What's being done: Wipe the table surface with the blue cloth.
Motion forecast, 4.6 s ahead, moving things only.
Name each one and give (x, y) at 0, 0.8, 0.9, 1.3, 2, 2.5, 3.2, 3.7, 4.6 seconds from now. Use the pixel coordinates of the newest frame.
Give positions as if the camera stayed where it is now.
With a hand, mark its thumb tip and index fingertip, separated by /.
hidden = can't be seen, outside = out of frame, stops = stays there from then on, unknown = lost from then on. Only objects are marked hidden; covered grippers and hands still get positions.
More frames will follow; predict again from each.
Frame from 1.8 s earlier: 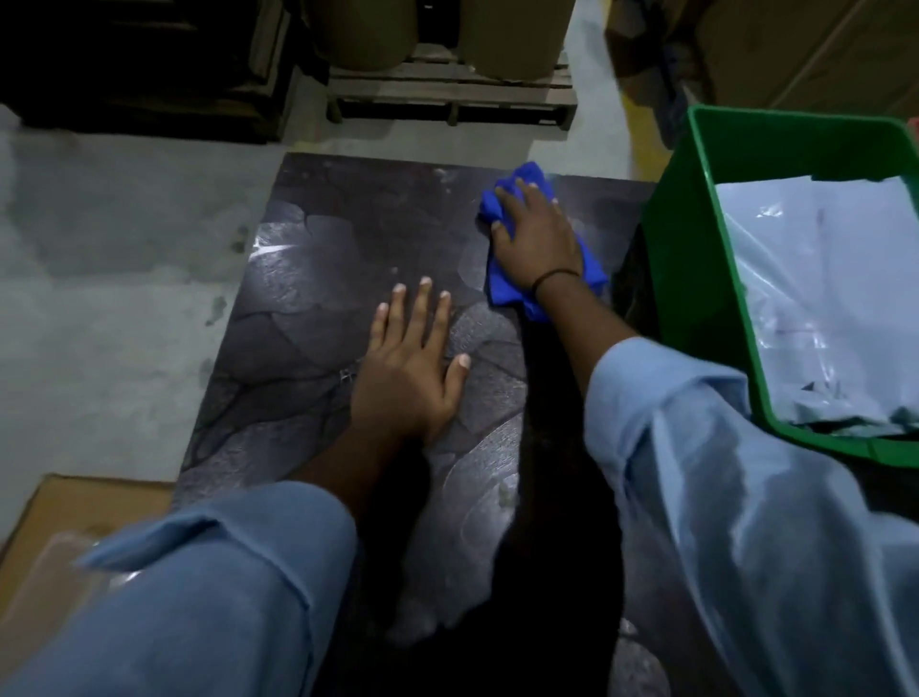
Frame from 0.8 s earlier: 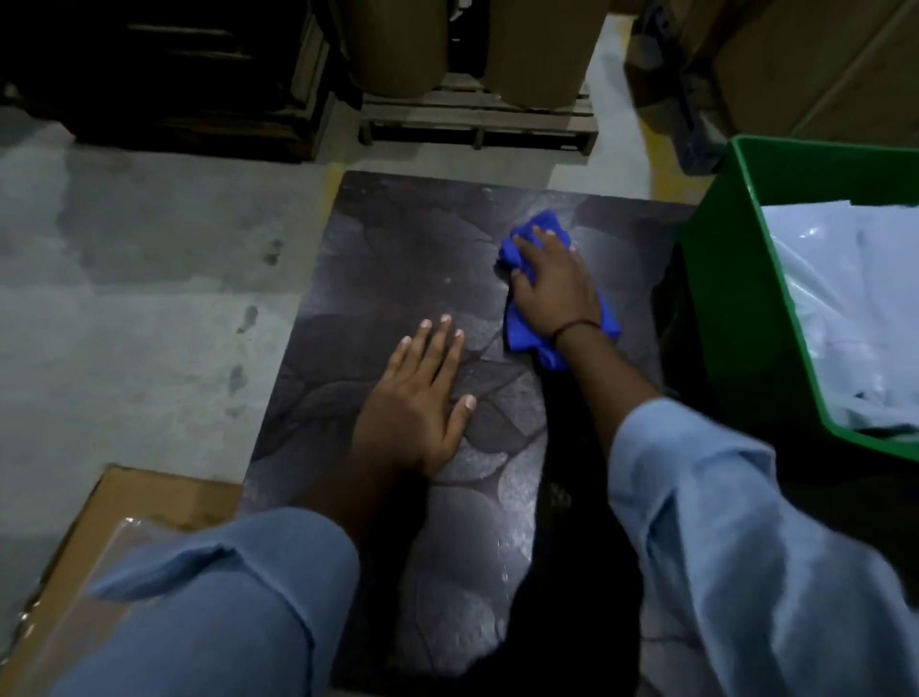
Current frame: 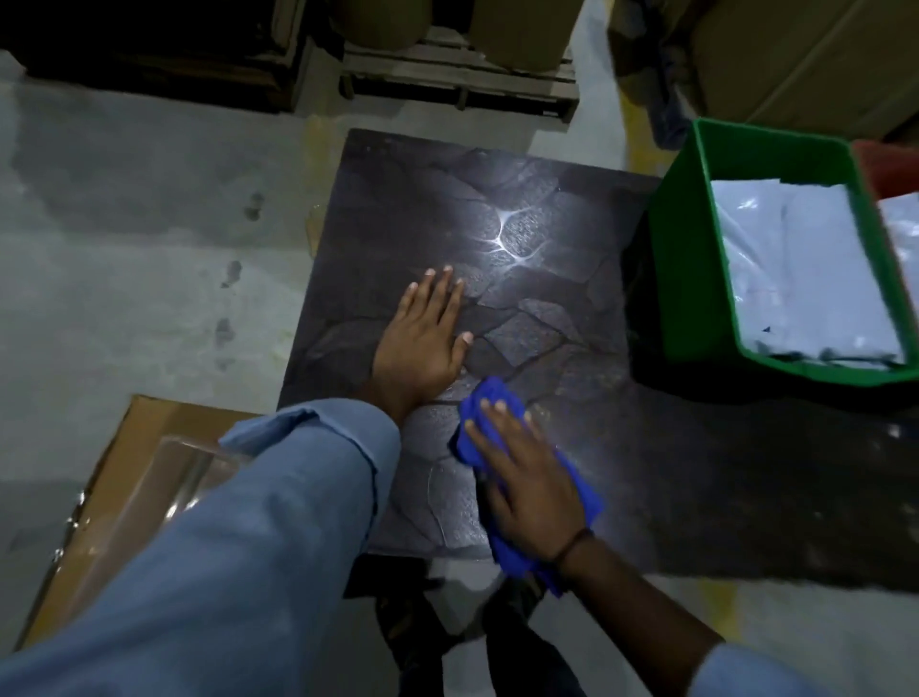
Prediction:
blue cloth: (526, 481) (482, 200) (482, 230) (507, 361) (475, 302) (456, 194) (412, 496) (417, 262) (418, 309)
left hand: (464, 335)/(452, 286) (462, 330)/(452, 278) (465, 330)/(455, 280) (435, 347)/(420, 300) (377, 330)/(359, 278) (377, 328)/(360, 275) (358, 354)/(346, 308) (350, 346)/(346, 302) (356, 386)/(337, 333)
right hand: (486, 472)/(471, 423) (453, 199)/(445, 170) (450, 227)/(438, 198) (471, 351)/(463, 313) (442, 281)/(439, 248) (421, 190)/(413, 162) (376, 479)/(358, 431) (383, 258)/(372, 226) (382, 312)/(367, 277)

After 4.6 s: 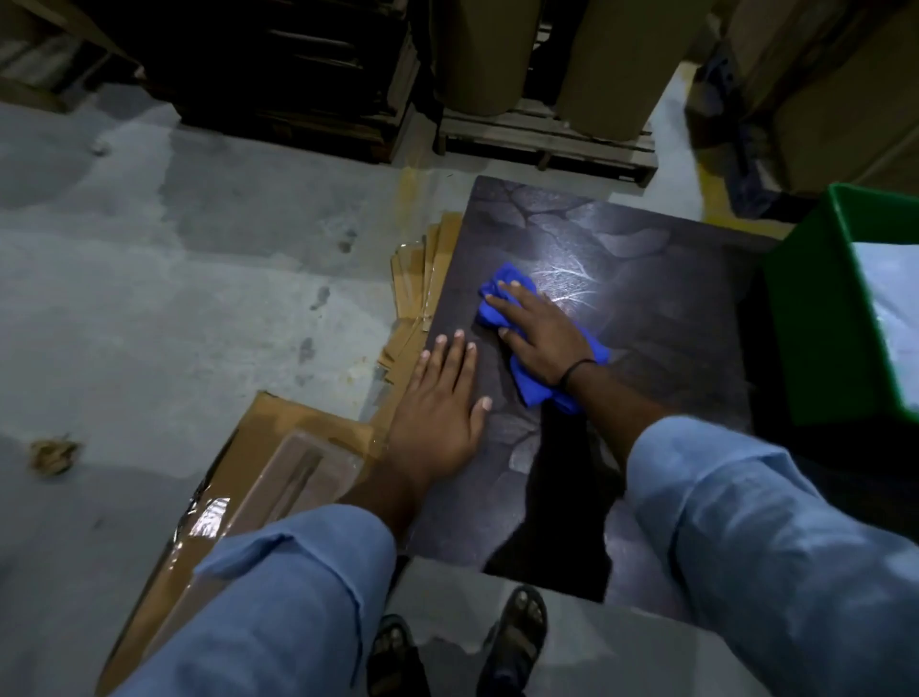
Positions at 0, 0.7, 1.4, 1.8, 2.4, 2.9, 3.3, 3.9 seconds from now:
blue cloth: (538, 339) (524, 330) (525, 454) (513, 543) (428, 515) (408, 510) (305, 545) (197, 595)
left hand: (479, 404)/(464, 352) (466, 463)/(449, 404) (461, 480)/(437, 424) (437, 520)/(423, 460) (450, 572)/(420, 504) (392, 555)/(381, 502) (310, 585)/(284, 529) (247, 652)/(235, 593)
right hand: (504, 338)/(492, 304) (490, 317)/(487, 286) (487, 435)/(472, 394) (466, 496)/(475, 439) (471, 438)/(478, 377) (442, 493)/(409, 438) (341, 511)/(321, 476) (273, 541)/(265, 522)

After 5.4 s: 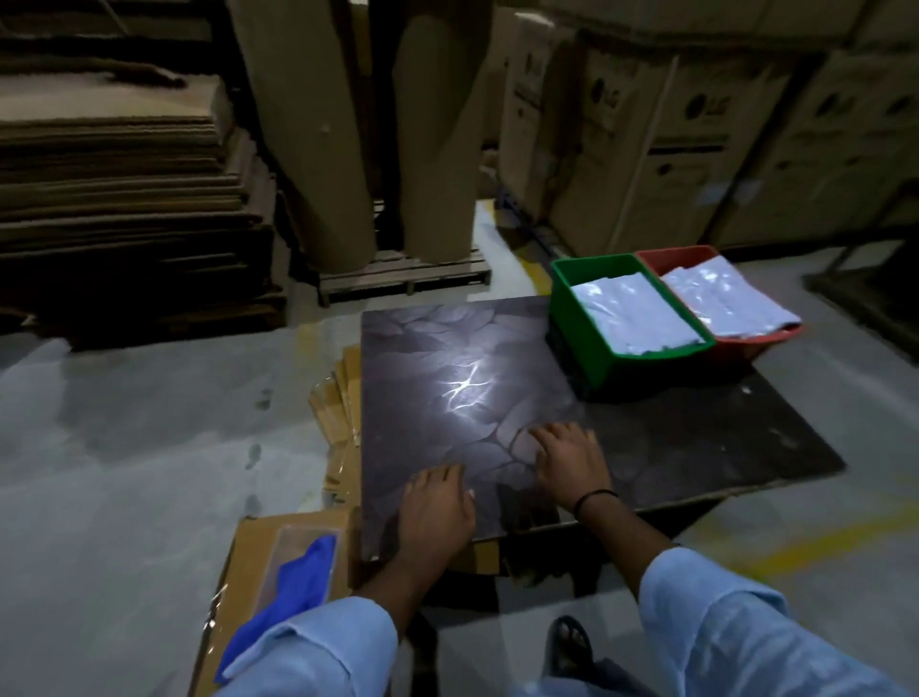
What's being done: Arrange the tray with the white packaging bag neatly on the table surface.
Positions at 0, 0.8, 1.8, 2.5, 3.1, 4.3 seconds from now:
green tray with white bags: (626, 319) (632, 308) (528, 325) (423, 327) (404, 320) (395, 326)
left hand: (473, 489)/(466, 462) (641, 352)/(630, 336) (540, 356)/(502, 347) (404, 369)/(387, 340) (373, 357)/(364, 331) (512, 346)/(506, 323)
right hand: (549, 467)/(541, 446) (703, 345)/(695, 330) (575, 352)/(576, 328) (462, 361)/(463, 327) (434, 353)/(441, 322) (544, 340)/(550, 322)

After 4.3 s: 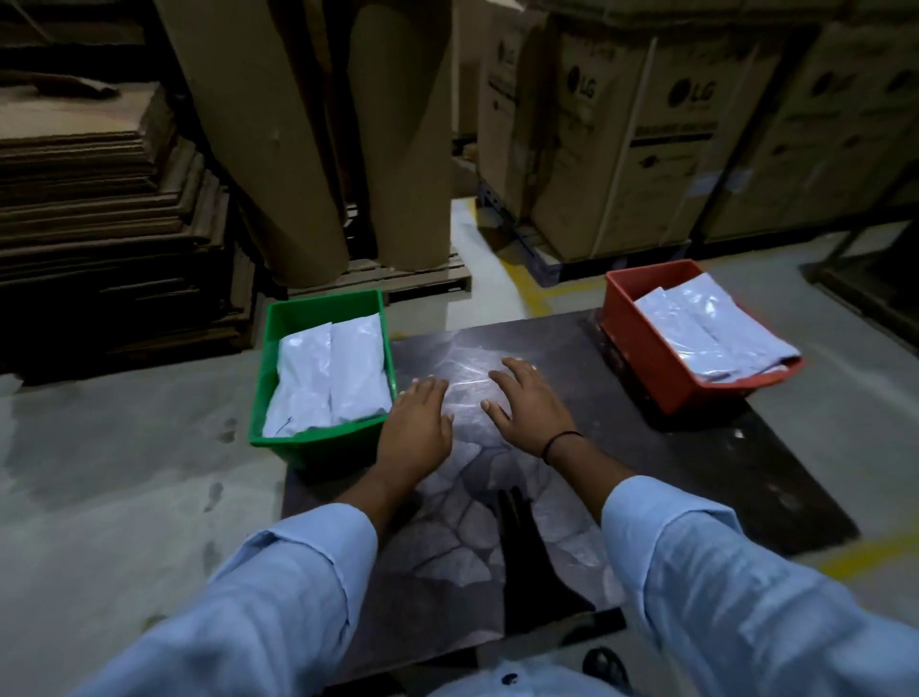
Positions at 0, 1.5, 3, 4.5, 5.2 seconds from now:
red tray with white bags: (699, 336) (662, 334) (456, 355) (450, 344) (449, 344)
left hand: (445, 414)/(440, 382) (725, 372)/(693, 355) (446, 403)/(422, 371) (412, 451)/(392, 399) (421, 452)/(403, 398)
right hand: (485, 403)/(495, 376) (746, 360)/(754, 333) (496, 418)/(499, 374) (440, 424)/(414, 395) (462, 415)/(459, 375)

